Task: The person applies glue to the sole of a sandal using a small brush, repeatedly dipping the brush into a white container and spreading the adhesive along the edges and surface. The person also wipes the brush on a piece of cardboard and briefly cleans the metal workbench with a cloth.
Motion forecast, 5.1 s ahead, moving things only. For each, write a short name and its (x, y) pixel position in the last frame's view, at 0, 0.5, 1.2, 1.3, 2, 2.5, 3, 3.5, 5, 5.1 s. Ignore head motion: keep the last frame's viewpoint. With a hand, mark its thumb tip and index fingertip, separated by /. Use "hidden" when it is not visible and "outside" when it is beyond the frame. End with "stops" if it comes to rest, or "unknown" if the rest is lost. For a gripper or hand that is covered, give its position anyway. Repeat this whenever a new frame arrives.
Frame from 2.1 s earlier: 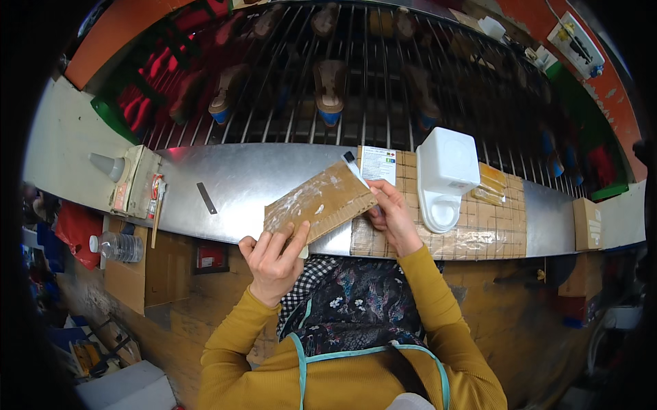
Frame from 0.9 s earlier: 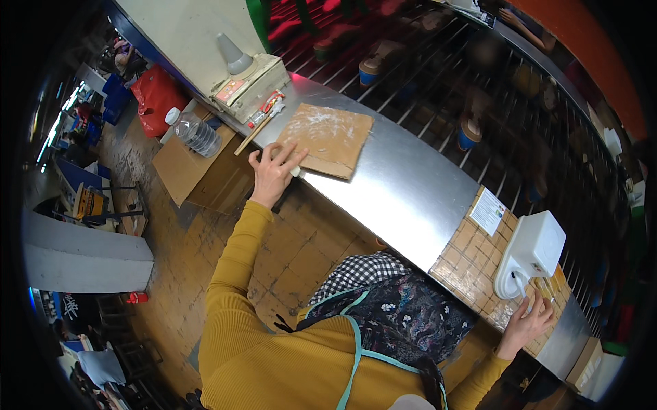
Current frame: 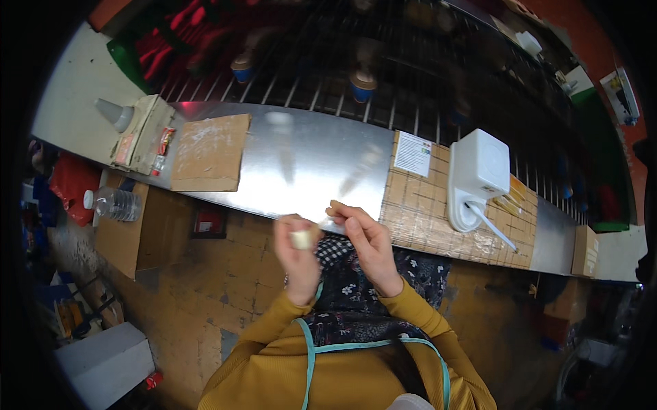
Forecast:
wooden stick with small white tip: (284, 154) (295, 53) (236, 66) (237, 65) stops
wooden stick with white cloth wad: (356, 176) (385, 214) (384, 186) (387, 184) (381, 184) (382, 177) (379, 221) (384, 200) (391, 174) (392, 169)
left hand: (296, 221)/(296, 225) (290, 86)/(295, 91) (244, 84)/(255, 86) (245, 84)/(256, 86) (252, 82)/(262, 86) (248, 84)/(258, 87) stops
right hand: (351, 220)/(339, 212) (392, 247)/(392, 210) (385, 211)/(390, 179) (387, 215)/(392, 183) (384, 213)/(386, 179) (382, 195)/(384, 169) (377, 240)/(384, 213) (384, 220)/(391, 191) (392, 193)/(400, 161) (393, 193)/(401, 162)

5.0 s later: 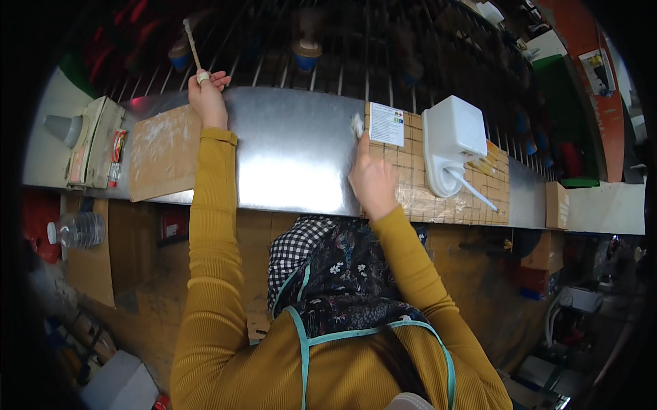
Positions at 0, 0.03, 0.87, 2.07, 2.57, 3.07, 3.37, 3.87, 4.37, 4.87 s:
wooden stick with white cloth wad: (362, 141) (363, 137) (352, 187) (329, 141) (334, 134) (329, 116) (328, 136) (332, 145) (349, 133) (348, 135)
right hand: (365, 161)/(370, 128) (366, 162)/(371, 129) (360, 211)/(358, 177) (337, 164)/(335, 134) (339, 158)/(337, 130) (329, 131)/(330, 107) (337, 154)/(331, 123) (343, 165)/(336, 130) (353, 149)/(352, 121) (355, 152)/(352, 121)

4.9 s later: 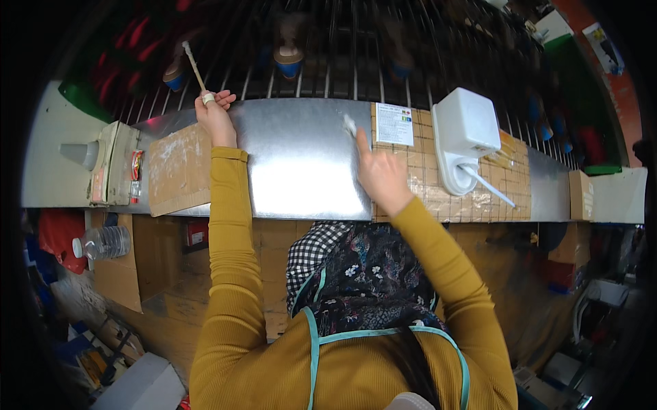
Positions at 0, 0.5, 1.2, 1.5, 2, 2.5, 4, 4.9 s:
wooden stick with small white tip: (195, 70) (197, 67) (195, 71) (197, 70) (195, 69) (244, 46) (372, 69) (220, 148)
wooden stick with white cloth wad: (358, 140) (362, 143) (339, 129) (340, 166) (323, 160) (367, 245) (404, 176) (324, 193)
left hand: (203, 92)/(213, 93) (205, 90)/(215, 91) (205, 92)/(216, 92) (206, 92)/(217, 93) (204, 91)/(213, 91) (245, 81)/(253, 86) (361, 97)/(358, 102) (224, 183)/(206, 175)
right hand: (367, 157)/(361, 126) (371, 154)/(364, 134) (356, 150)/(346, 117) (359, 185)/(345, 148) (332, 176)/(328, 150) (380, 250)/(367, 224) (400, 197)/(405, 171) (343, 209)/(322, 184)

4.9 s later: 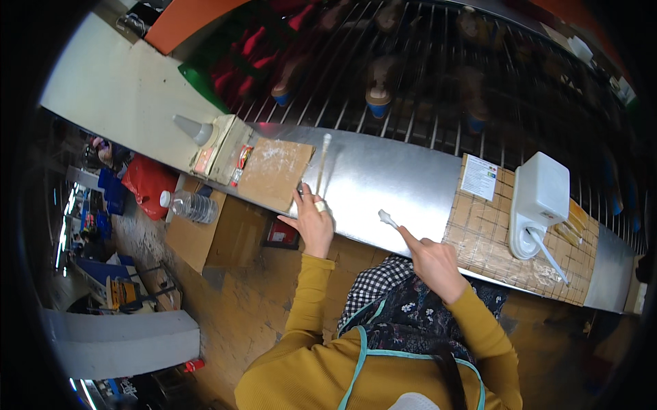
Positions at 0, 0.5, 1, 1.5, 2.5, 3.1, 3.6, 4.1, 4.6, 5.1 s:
wooden stick with small white tip: (322, 167) (289, 166) (284, 166) (284, 167) (282, 167) (287, 165) stops
wooden stick with white cloth wad: (402, 231) (342, 175) (338, 176) (345, 175) (362, 151) (376, 163) (380, 159) (382, 149) (372, 143) (373, 148)
left hand: (319, 198)/(305, 186) (304, 200)/(299, 192) (306, 202)/(306, 197) (306, 203)/(307, 197) (308, 203)/(306, 196) (305, 203)/(308, 200) (303, 204)/(305, 200) (303, 203)/(304, 197) (304, 204)/(296, 192) (302, 202)/(297, 191)
right hand: (415, 249)/(403, 222) (359, 194)/(345, 168) (356, 196)/(343, 171) (361, 194)/(348, 166) (377, 172)/(366, 147) (390, 183)/(380, 157) (395, 180)/(387, 153) (395, 170)/(385, 142) (382, 165)/(376, 137) (382, 169)/(377, 141)

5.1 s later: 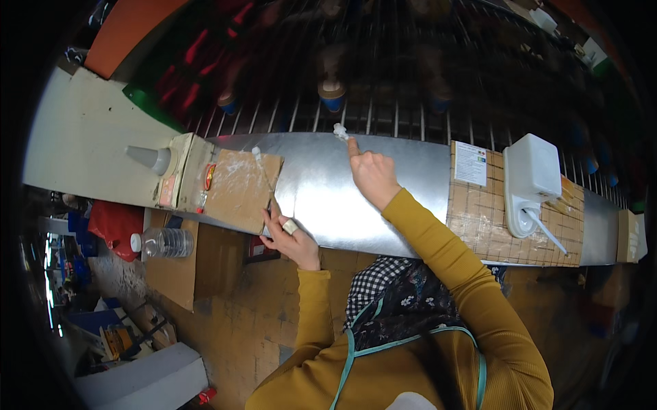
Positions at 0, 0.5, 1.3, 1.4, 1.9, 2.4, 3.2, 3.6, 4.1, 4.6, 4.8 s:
wooden stick with small white tip: (266, 179) (271, 180) (394, 182) (386, 177) (210, 182) (216, 183) (218, 194) stops
wooden stick with white cloth wad: (350, 146) (375, 268) (421, 196) (415, 200) hidden hidden hidden hidden hidden hidden hidden
left hand: (283, 217)/(274, 205) (286, 218)/(286, 213) (392, 230)/(394, 232) (393, 228)/(392, 227) (220, 209)/(217, 209) (214, 204)/(207, 200) (416, 190)/(413, 182) (578, 370)/(576, 371) (594, 381)/(587, 384) (556, 288)/(552, 281) (447, 177)/(449, 173)
right hand: (362, 166)/(353, 137) (389, 276)/(371, 256) (420, 206)/(412, 197) (411, 213)/(405, 203) (433, 207)/(431, 187) (425, 211)/(424, 191) (475, 240)/(474, 234) (477, 242)/(470, 243) (465, 242)/(467, 238) (566, 287)/(560, 289) (604, 198)/(599, 201)

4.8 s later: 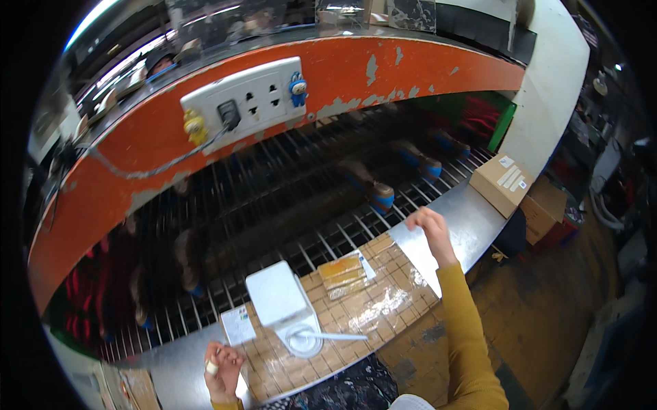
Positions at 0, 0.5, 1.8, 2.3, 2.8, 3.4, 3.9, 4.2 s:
white glue brush with black bristles: (335, 336) (335, 336) (317, 335) (327, 340) (325, 338) (324, 338) (324, 344) (276, 352)
brown-strapped sandal on blue last: (368, 184) (360, 180) (220, 375) (220, 374) (196, 375) (164, 379) (233, 381) (243, 371)
left hand: (209, 358)/(220, 348) (204, 356)/(218, 340) (217, 399)/(232, 364) (213, 392)/(223, 358) (191, 405)/(172, 349) (165, 409)/(131, 359) (227, 381)/(198, 357) (251, 363)/(219, 354)
right hand: (416, 218)/(413, 227) (369, 200)/(379, 174) (327, 343)/(325, 328) (344, 344)/(343, 340) (341, 340)/(341, 338) (336, 335)/(341, 335) (335, 342)/(337, 342) (299, 354)/(299, 347)

